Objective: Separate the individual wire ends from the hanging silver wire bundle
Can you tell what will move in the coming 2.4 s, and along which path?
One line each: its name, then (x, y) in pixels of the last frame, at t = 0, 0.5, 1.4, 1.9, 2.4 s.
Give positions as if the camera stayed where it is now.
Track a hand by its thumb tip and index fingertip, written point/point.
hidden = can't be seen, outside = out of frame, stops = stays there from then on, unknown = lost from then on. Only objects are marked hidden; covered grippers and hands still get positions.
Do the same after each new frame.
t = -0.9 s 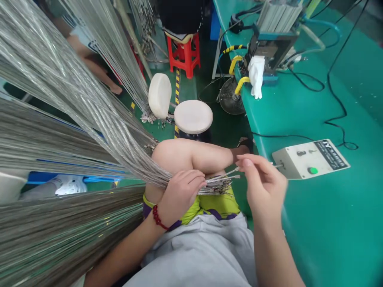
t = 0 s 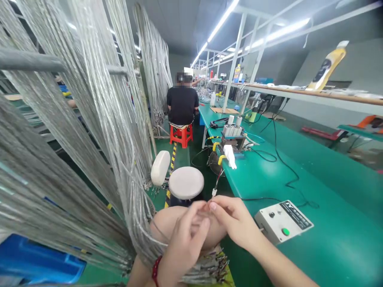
single silver wire with connector end: (209, 204) (228, 185) (230, 198) (225, 203) (231, 203)
left hand: (209, 215)/(212, 208) (229, 190)/(229, 192) (230, 199)/(229, 200) (223, 203)/(221, 209) unknown
right hand: (208, 205)/(206, 218) (235, 188)/(231, 190) (231, 196)/(231, 200) (225, 202)/(226, 207) (231, 201)/(230, 209)

